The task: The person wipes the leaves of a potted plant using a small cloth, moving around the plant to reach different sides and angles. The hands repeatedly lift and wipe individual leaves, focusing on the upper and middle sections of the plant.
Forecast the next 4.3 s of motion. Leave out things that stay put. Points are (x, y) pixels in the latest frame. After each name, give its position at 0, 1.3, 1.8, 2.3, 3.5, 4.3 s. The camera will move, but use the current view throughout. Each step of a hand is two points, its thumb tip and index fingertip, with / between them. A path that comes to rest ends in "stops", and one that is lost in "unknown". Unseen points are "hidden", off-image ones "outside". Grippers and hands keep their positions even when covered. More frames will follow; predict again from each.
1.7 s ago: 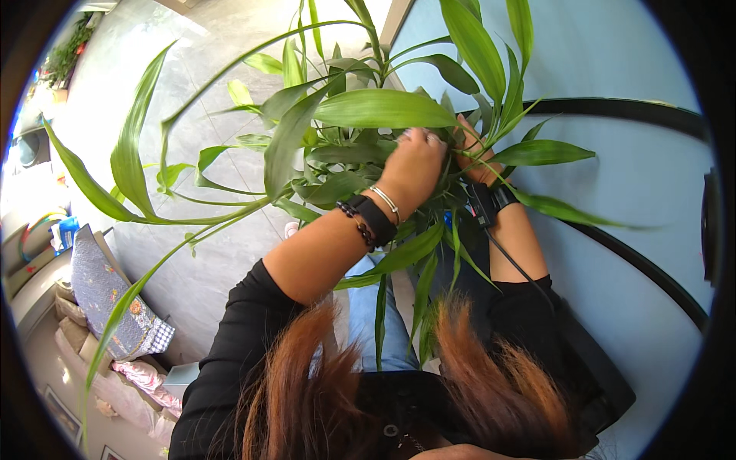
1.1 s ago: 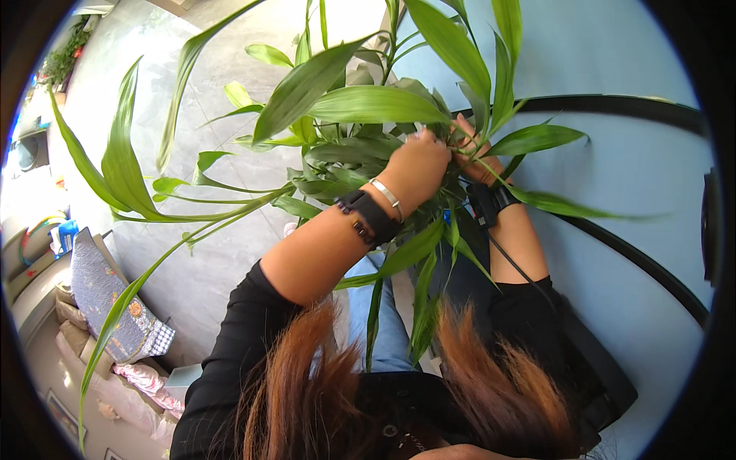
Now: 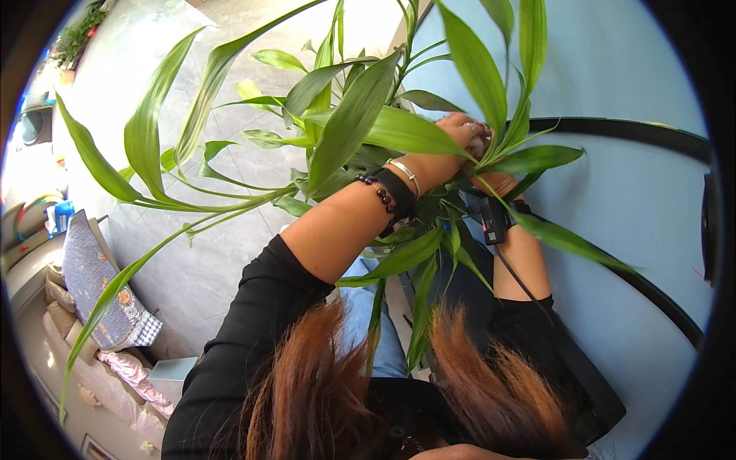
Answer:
small pinkish-gray cloth: (477, 138) (474, 115) (476, 124) (475, 119) (392, 98) hidden
left hand: (472, 148)/(481, 136) (473, 123)/(479, 107) (468, 121)/(474, 106) (470, 121)/(475, 110) (388, 109)/(395, 95) (387, 154)/(381, 151)
right hand: (474, 125)/(458, 114) (471, 142)/(460, 124) (470, 143)/(465, 122) (473, 147)/(463, 138) (435, 91)/(427, 86) (428, 147)/(428, 151)

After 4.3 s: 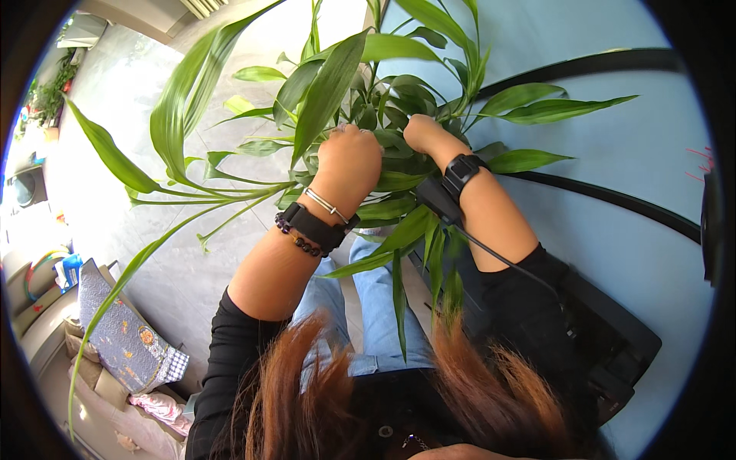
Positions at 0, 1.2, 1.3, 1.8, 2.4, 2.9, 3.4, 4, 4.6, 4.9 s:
small pinkish-gray cloth: hidden (402, 173) (395, 158) (392, 147) (365, 165) (381, 169) (398, 145) (407, 159) (415, 158) (408, 161)
left hand: (374, 150)/(368, 149) (400, 179)/(396, 185) (392, 167)/(386, 173) (400, 164)/(395, 152) (373, 184)/(373, 181) (383, 183)/(379, 178) (391, 164)/(391, 146) (406, 174)/(409, 156) (414, 176)/(415, 152) (413, 182)/(424, 168)
right hand: (414, 135)/(415, 139) (416, 142)/(408, 131) (422, 149)/(411, 132) (401, 140)/(393, 147) (412, 135)/(407, 132) (415, 149)/(414, 132) (407, 144)/(405, 144) (403, 128)/(394, 141) (415, 127)/(404, 136) (418, 125)/(405, 133)

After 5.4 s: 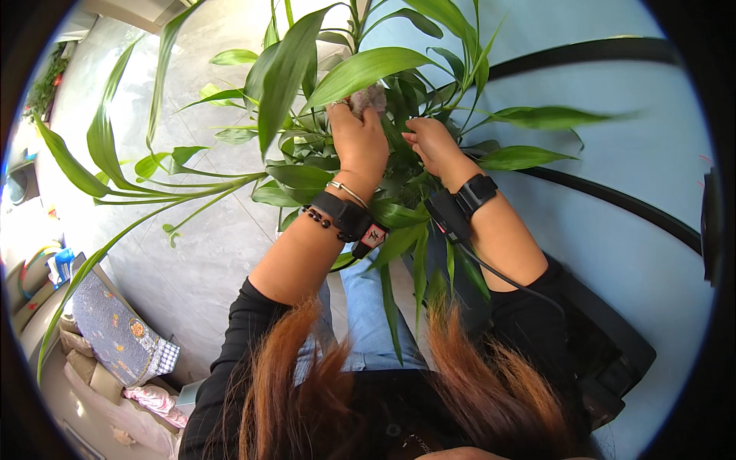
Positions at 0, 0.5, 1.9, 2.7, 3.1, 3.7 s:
small pinkish-gray cloth: (367, 100) (380, 101) (402, 58) (416, 113) (362, 132) (341, 312)
left hand: (366, 106)/(357, 95) (376, 108)/(366, 95) (400, 71)/(404, 62) (412, 123)/(421, 114) (331, 137)/(349, 127) (325, 292)/(339, 274)
right hand: (407, 114)/(398, 124) (416, 104)/(421, 113) (418, 120)/(421, 105) (415, 116)/(410, 98) (441, 127)/(418, 114) (516, 226)/(515, 210)

